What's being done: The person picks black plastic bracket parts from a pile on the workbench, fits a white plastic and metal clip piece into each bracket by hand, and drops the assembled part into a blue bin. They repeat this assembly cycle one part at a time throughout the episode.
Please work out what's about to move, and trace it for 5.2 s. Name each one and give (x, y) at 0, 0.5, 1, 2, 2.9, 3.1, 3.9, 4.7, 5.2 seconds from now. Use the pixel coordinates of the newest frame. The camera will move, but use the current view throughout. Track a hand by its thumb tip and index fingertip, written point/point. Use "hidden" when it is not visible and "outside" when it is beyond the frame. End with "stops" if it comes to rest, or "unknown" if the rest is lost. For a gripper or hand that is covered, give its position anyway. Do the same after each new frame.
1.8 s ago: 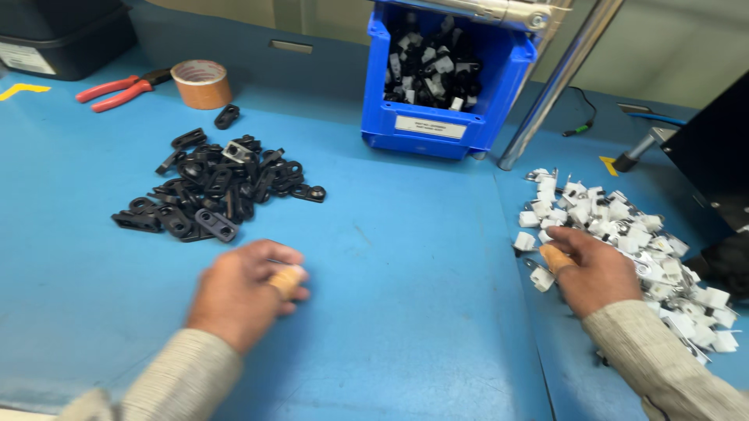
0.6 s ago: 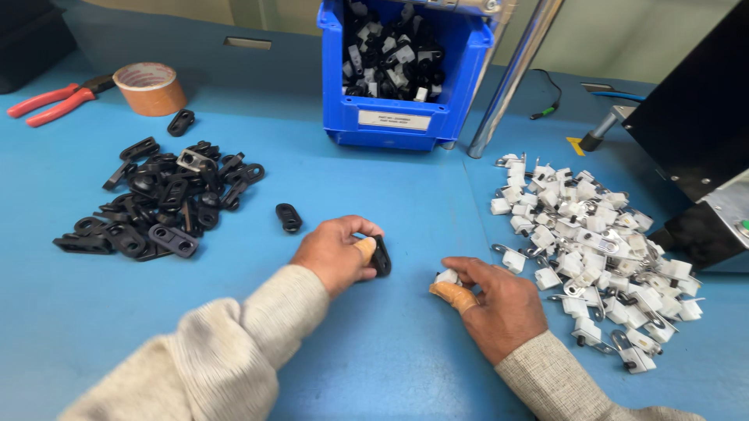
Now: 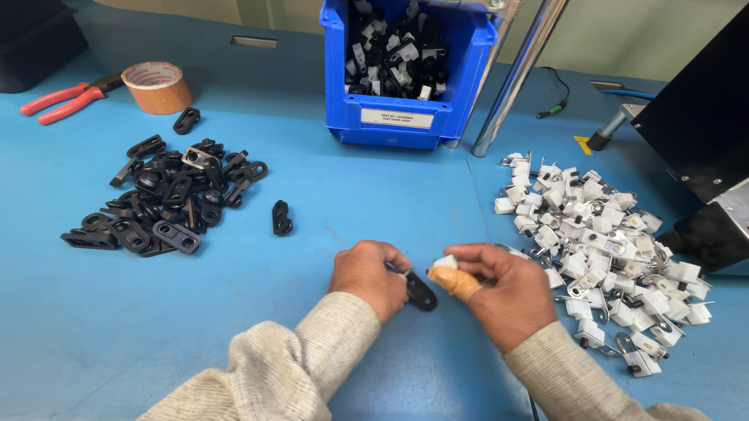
black plastic bracket: (418, 291) hidden hidden (403, 280) (405, 289) (405, 289) (403, 290) (399, 286) (394, 286)
white plastic and metal clip: (445, 264) (420, 279) (416, 281) (413, 271) (411, 269) (411, 271) (402, 289) (400, 287) (394, 283)
left hand: (401, 285)/(406, 273) (405, 293)/(394, 280) (391, 291)/(387, 313) (412, 296)/(397, 302) (410, 290)/(402, 264) (411, 293)/(406, 270) (410, 305)/(406, 268) (409, 297)/(401, 274) (408, 297)/(390, 276)
right hand: (445, 277)/(450, 254) (427, 295)/(428, 265) (423, 299)/(417, 264) (418, 278)/(412, 258) (417, 278)/(411, 253) (417, 278)/(413, 261) (417, 287)/(418, 289) (428, 304)/(419, 295) (422, 301)/(415, 293)

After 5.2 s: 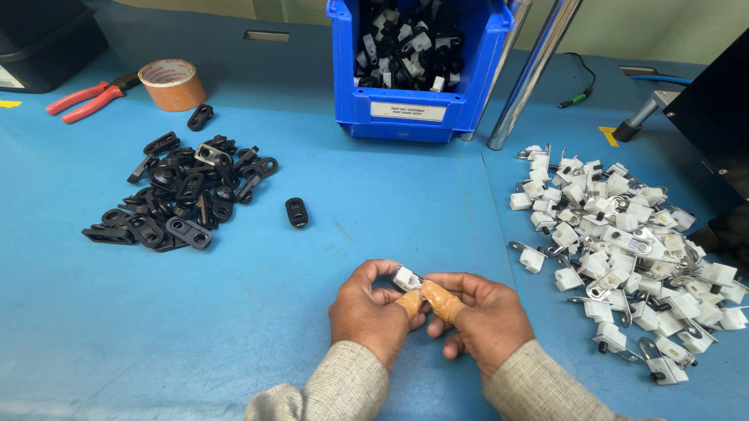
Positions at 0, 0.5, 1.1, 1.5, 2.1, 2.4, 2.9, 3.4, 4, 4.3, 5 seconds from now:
black plastic bracket: (406, 282) (419, 286) (420, 290) (427, 280) (425, 261) (429, 264) (414, 267) (431, 283) stops
white plastic and metal clip: (406, 280) (416, 289) (425, 294) (430, 280) (426, 263) (430, 265) (416, 268) (435, 283) (433, 282) (428, 277) (434, 279)
left hand: (420, 293)/(402, 272) (423, 294)/(417, 280) (429, 292)/(421, 292) (428, 279)/(422, 291) (425, 266)/(427, 281) (430, 271)/(427, 279) (412, 266)/(414, 285) (440, 292)/(428, 298) (434, 283)/(425, 294) stops
right hand: (435, 298)/(427, 289) (441, 279)/(434, 278) (440, 273)/(436, 280) (455, 251)/(444, 276) (446, 261)/(441, 276) (450, 268)/(438, 268) (451, 302)/(436, 290) (445, 263)/(441, 266) (447, 269)/(442, 272) (449, 285)/(439, 272) (464, 281)/(448, 272)

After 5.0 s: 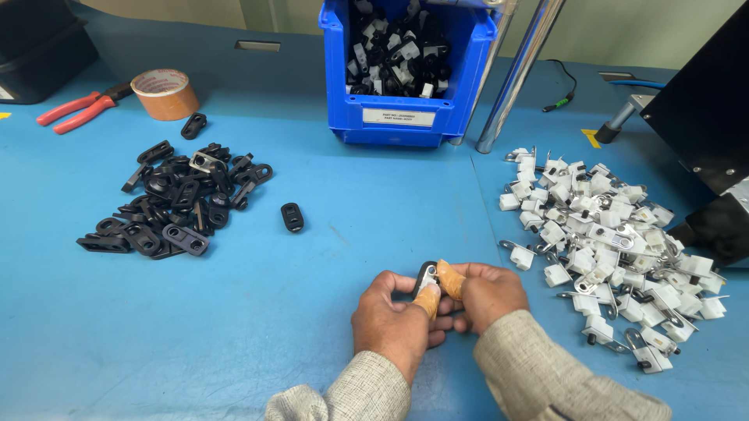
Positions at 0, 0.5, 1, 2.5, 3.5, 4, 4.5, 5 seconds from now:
black plastic bracket: (291, 216) (291, 216) (291, 216) (321, 223) (345, 265) (348, 280) (372, 299) (418, 299)
white plastic and metal clip: (521, 256) (521, 256) (521, 256) (538, 258) (472, 258) (451, 278) (444, 278) (429, 269)
left hand: (430, 282)/(424, 292) (431, 282)/(426, 292) (419, 301)/(413, 291) (324, 233)/(315, 202) (331, 251)/(326, 251) (344, 294)/(333, 280) (354, 296)/(345, 279) (400, 293)/(387, 289)
right hand: (458, 282)/(442, 274) (457, 297)/(445, 249) (445, 284)/(432, 265) (534, 271)/(530, 247) (463, 273)/(472, 243) (439, 290)/(442, 250) (443, 290)/(439, 257) (428, 282)/(427, 257)

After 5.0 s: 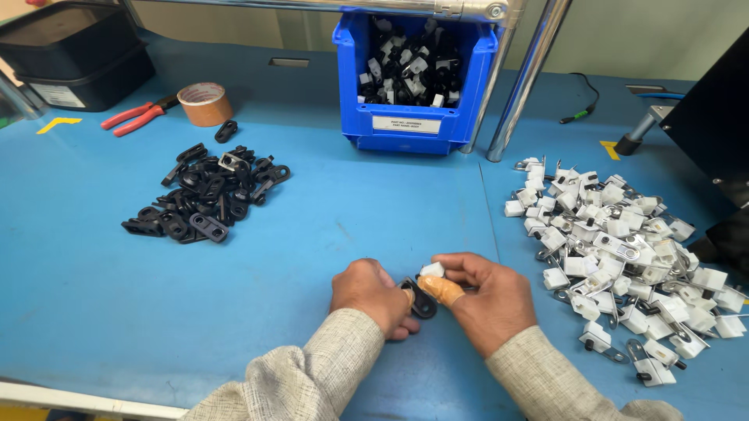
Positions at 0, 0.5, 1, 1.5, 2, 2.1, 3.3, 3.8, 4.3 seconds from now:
black plastic bracket: (418, 298) (419, 307) (417, 302) (420, 308) (410, 288) (413, 291) (409, 283) (402, 287) (405, 289)
white plastic and metal clip: (432, 271) (425, 287) (424, 290) (419, 292) (420, 279) (420, 277) (422, 278) (404, 289) (408, 291)
left hand: (406, 295)/(394, 290) (401, 304)/(398, 307) (407, 298)/(403, 308) (406, 284)/(404, 295) (426, 303)/(401, 311) (428, 298)/(401, 312) (417, 301)/(410, 265) (415, 303)/(403, 276) (414, 309)/(404, 277)
right hand: (434, 286)/(436, 262) (437, 307)/(434, 273) (439, 308)/(431, 278) (435, 300)/(419, 279) (429, 292)/(418, 266) (426, 287)/(418, 266) (429, 281)/(430, 277) (423, 287)/(418, 287) (437, 294)/(420, 290)

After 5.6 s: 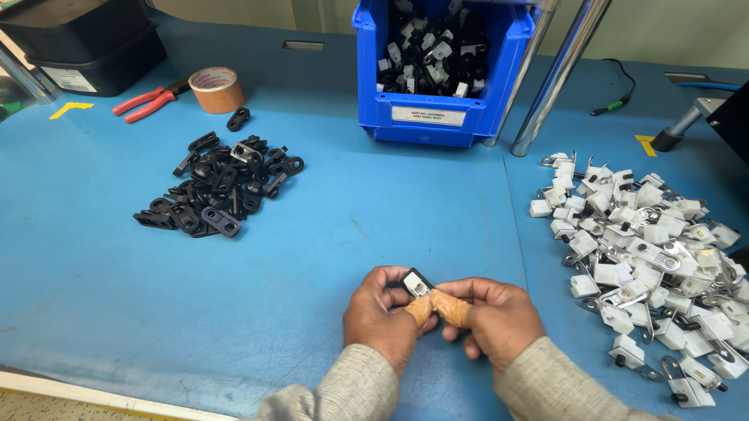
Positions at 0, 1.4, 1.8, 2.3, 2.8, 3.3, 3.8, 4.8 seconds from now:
black plastic bracket: (417, 284) (441, 265) (429, 266) (426, 270) (437, 281) (438, 287) (429, 280) (433, 276)
white plastic and metal clip: (415, 284) (441, 266) (428, 267) (426, 271) (440, 284) (443, 289) (435, 283) (437, 274)
left hand: (426, 294)/(413, 276) (433, 271)/(436, 278) (422, 277)/(424, 275) (421, 277)/(421, 281) (443, 292)/(431, 287) (450, 297)/(433, 288) (444, 283)/(431, 284) (437, 281)/(429, 271)
right hand: (449, 303)/(439, 292) (452, 273)/(446, 276) (451, 303)/(439, 279) (453, 288)/(444, 280) (463, 273)/(454, 271) (455, 260)/(450, 272) (448, 271)/(446, 274) (458, 277)/(447, 251)

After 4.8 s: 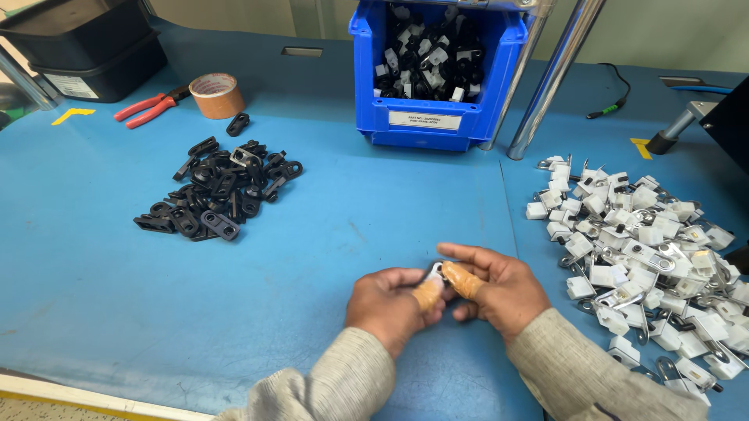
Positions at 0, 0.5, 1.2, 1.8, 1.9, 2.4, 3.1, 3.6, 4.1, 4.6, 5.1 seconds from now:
black plastic bracket: (219, 225) (219, 225) (219, 225) (225, 223) (225, 224) (256, 239) (351, 288) (376, 297) (441, 304) (420, 299) (418, 298)
white plastic and metal clip: (612, 320) (612, 320) (616, 325) (619, 328) (617, 326) (519, 297) (516, 299) (490, 296) (458, 280) (434, 289) (427, 295)
left hand: (435, 284)/(427, 274) (434, 301)/(428, 287) (299, 278)/(296, 270) (239, 247)/(215, 211) (234, 245)/(217, 219) (254, 244)/(248, 226) (356, 293)/(346, 281) (381, 292)/(372, 283) (437, 302)/(413, 278) (413, 303)/(402, 312) (413, 280)/(411, 297)
right hand: (457, 279)/(445, 254) (456, 275)/(444, 271) (516, 255)/(516, 235) (603, 342)/(622, 300) (603, 348)/(617, 311) (563, 309)/(558, 284) (514, 308)/(526, 284) (498, 308)/(503, 275) (457, 295)/(463, 265) (440, 306)/(442, 277) (436, 308)/(428, 280)

